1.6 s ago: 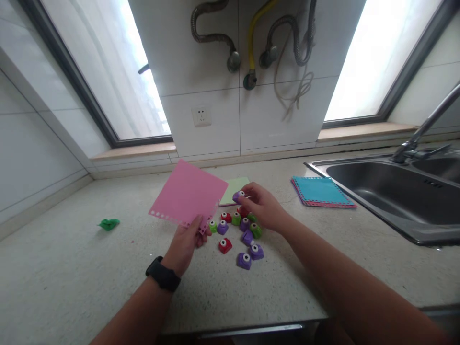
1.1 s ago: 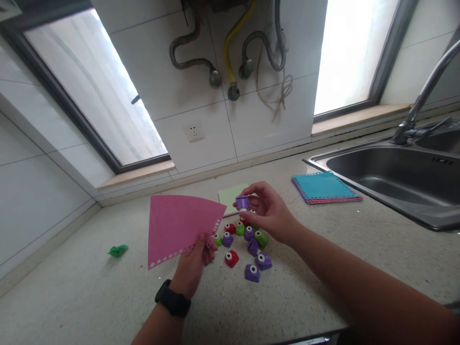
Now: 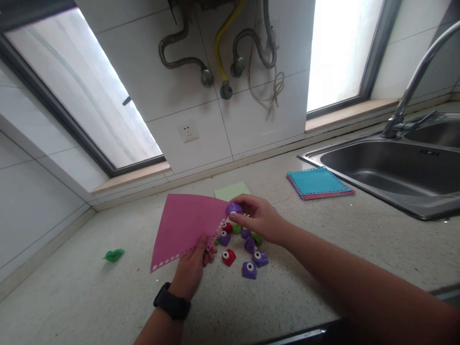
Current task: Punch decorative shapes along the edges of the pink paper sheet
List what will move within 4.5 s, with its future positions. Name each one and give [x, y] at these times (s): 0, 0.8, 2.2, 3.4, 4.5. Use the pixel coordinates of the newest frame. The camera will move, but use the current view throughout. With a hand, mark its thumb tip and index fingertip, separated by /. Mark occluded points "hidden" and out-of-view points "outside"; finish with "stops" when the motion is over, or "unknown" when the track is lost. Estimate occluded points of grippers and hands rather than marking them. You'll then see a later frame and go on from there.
pink paper sheet: [187, 225] [195, 215] stops
purple craft punch: [233, 210] [229, 215] stops
right hand: [229, 218]/[228, 211] [225, 214]/[228, 219] [223, 215]/[227, 222] [224, 215]/[228, 221] [224, 211]/[228, 217]

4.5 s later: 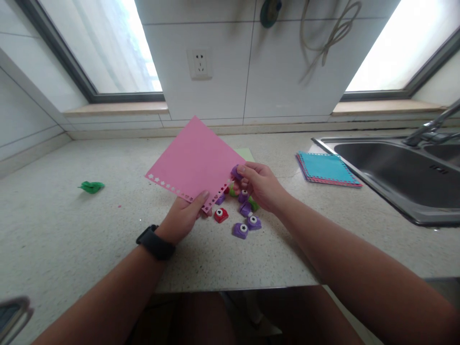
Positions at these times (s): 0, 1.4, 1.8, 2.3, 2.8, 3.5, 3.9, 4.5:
pink paper sheet: [195, 164] [189, 159] [192, 159] [196, 160] [179, 159] [182, 158] [178, 164] [177, 176]
purple craft punch: [236, 173] [233, 209] stops
purple craft punch: hidden hidden hidden hidden [253, 178] [254, 177] [258, 149] [260, 156]
left hand: [209, 191]/[210, 210] [197, 183]/[209, 202] [199, 183]/[209, 203] [202, 185]/[210, 205] [193, 182]/[201, 198] [196, 184]/[204, 200] [197, 183]/[208, 203] [201, 184]/[210, 205]
right hand: [235, 166]/[235, 175] [226, 205]/[232, 208] [232, 193]/[231, 194] [242, 177]/[240, 178] [262, 167]/[262, 166] [255, 177]/[254, 175] [260, 155]/[264, 149] [252, 173]/[258, 152]

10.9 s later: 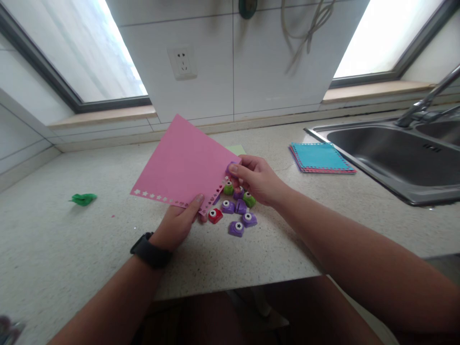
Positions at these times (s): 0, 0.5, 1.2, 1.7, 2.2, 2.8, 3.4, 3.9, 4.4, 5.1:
pink paper sheet: [184, 165] [183, 166] [187, 164] [188, 164] [174, 162] [170, 163] [171, 164] [168, 170] [160, 183] [156, 189]
purple craft punch: [232, 170] [240, 159] hidden hidden [247, 177] [247, 177] [247, 177] [247, 177] [247, 177] hidden
red craft punch: hidden hidden hidden hidden [263, 182] [259, 171] [251, 156] [247, 148] [246, 156] [242, 166]
left hand: [202, 195]/[205, 219] [200, 193]/[206, 216] [197, 191]/[201, 212] [198, 190]/[202, 211] [191, 188]/[197, 205] [188, 187]/[194, 204] [189, 188]/[196, 207] [191, 186]/[201, 206] [187, 187]/[201, 206] [187, 189]/[198, 206]
right hand: [228, 168]/[231, 175] [242, 152]/[241, 164] [242, 170]/[248, 175] [242, 173]/[247, 177] [263, 154]/[259, 156] [260, 177]/[254, 173] [249, 161]/[252, 154] [246, 156]/[246, 143] [244, 171]/[244, 148] [239, 181]/[236, 159]

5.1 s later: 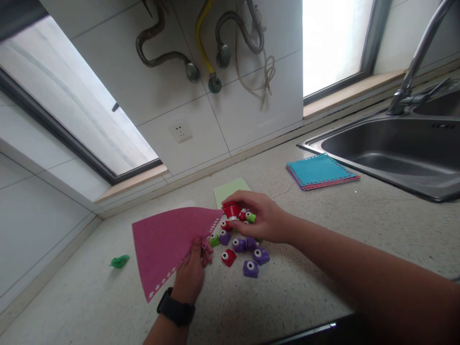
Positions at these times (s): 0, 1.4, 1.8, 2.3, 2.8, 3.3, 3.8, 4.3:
pink paper sheet: [171, 243] [185, 223] [189, 218] stops
left hand: [196, 237]/[210, 251] [204, 239]/[213, 259] [206, 241]/[212, 263] [206, 241]/[212, 265] [207, 241]/[214, 271] stops
right hand: [231, 225]/[224, 207] [228, 214]/[231, 218] [229, 208]/[235, 215] stops

